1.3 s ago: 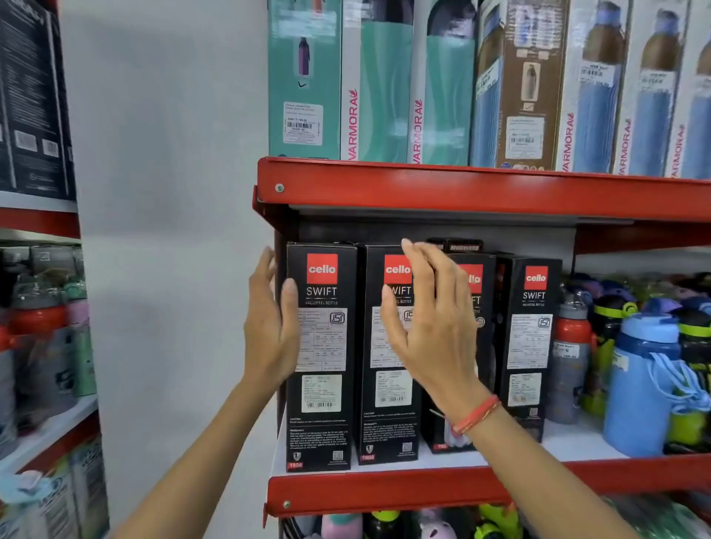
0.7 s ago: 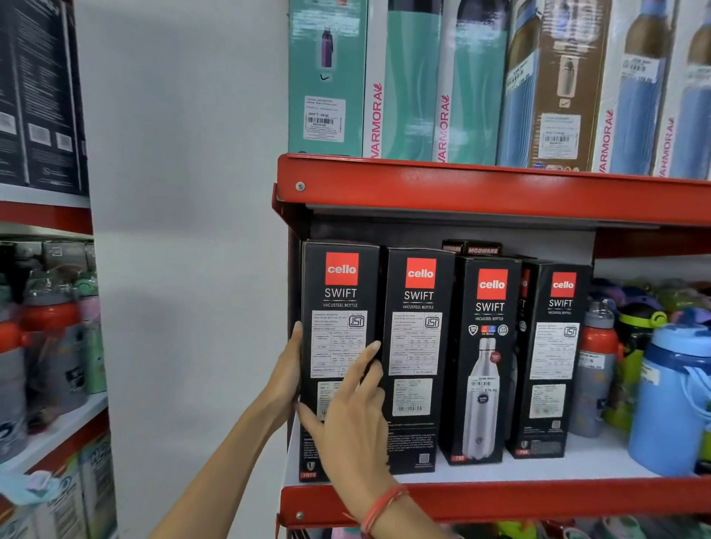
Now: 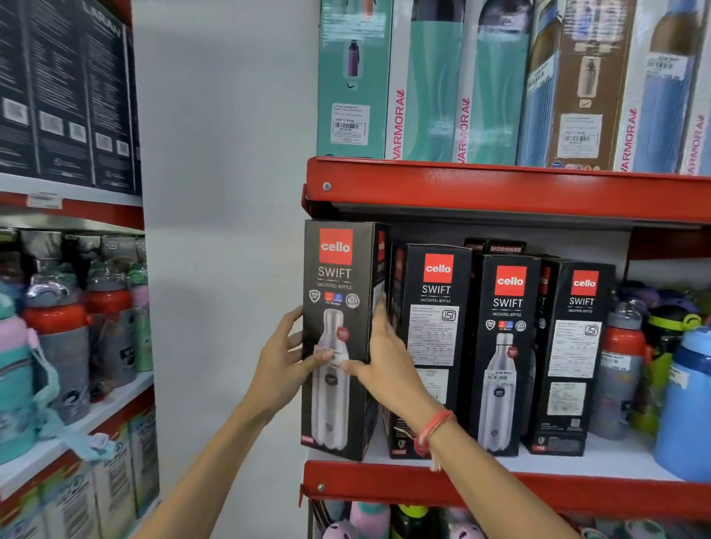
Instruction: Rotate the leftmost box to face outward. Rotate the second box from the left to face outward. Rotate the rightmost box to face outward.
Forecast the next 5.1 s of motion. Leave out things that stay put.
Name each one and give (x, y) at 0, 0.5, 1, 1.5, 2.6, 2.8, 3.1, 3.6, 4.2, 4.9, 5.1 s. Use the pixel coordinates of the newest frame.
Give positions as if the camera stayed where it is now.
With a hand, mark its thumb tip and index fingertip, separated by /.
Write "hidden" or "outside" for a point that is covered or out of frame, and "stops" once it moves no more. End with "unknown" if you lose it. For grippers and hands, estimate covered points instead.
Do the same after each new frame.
black Cello Swift bottle box: (340, 339) (359, 343) stops
black Cello Swift bottle box: (431, 350) (431, 350) (436, 348) (479, 336) (438, 347) stops
shorter black Cello Swift bottle box: (571, 357) (571, 357) (571, 357) (571, 357) (571, 357) (571, 357) (571, 357) (574, 357) (609, 354) (567, 355) (569, 355)
left hand: (330, 355)/(316, 310) (353, 357)/(328, 317) (360, 362)/(328, 325) (423, 349)/(388, 306) (429, 354)/(400, 320) (431, 354)/(398, 321) (429, 360)/(398, 322) (534, 377)/(536, 360) (626, 392)/(563, 322) (545, 392)/(529, 335) (545, 401)/(532, 339)
right hand: (335, 360)/(379, 288) (372, 356)/(399, 310) (393, 371)/(464, 324) (436, 376)/(512, 303) (455, 359)/(472, 308) (460, 352)/(473, 311) (458, 349)/(470, 313) (537, 366)/(607, 344) (632, 374)/(633, 319) (574, 352)/(579, 319) (573, 354)/(580, 321)

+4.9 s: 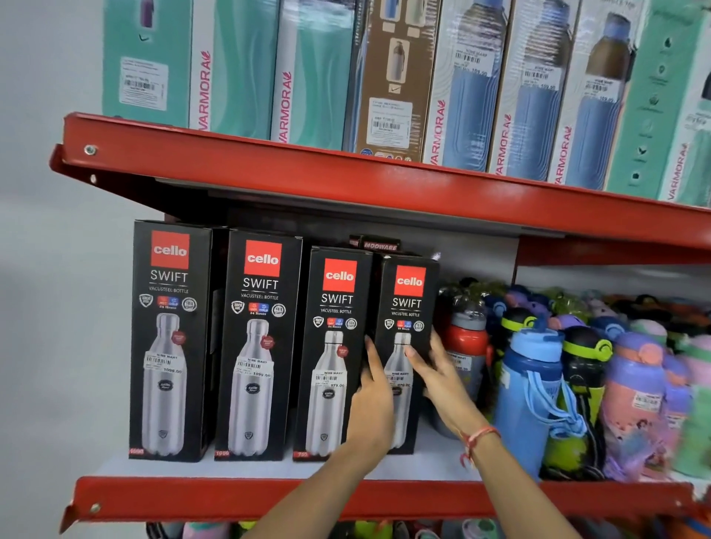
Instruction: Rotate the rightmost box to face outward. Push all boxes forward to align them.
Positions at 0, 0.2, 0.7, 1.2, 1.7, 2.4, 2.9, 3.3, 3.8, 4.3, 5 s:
black Cello Swift bottle box: (169, 340) (169, 340) (169, 340) (169, 341) (151, 354) stops
left hand: (377, 393)/(362, 334) (378, 403)/(364, 338) (220, 384)/(218, 351) (123, 406)/(120, 367) (69, 439)/(98, 386) (237, 415)/(212, 379) (201, 416)/(207, 394) (168, 433)/(197, 407) (324, 422)/(297, 404) (292, 431)/(305, 434) (406, 448)/(385, 418)
right hand: (406, 352)/(421, 318) (406, 353)/(422, 320) (286, 368)/(280, 354) (151, 398)/(203, 364) (111, 439)/(188, 387) (254, 416)/(289, 392) (260, 423)/(283, 398) (266, 438)/(281, 410) (340, 417)/(357, 398) (349, 444)/(355, 412) (418, 424)/(421, 402)

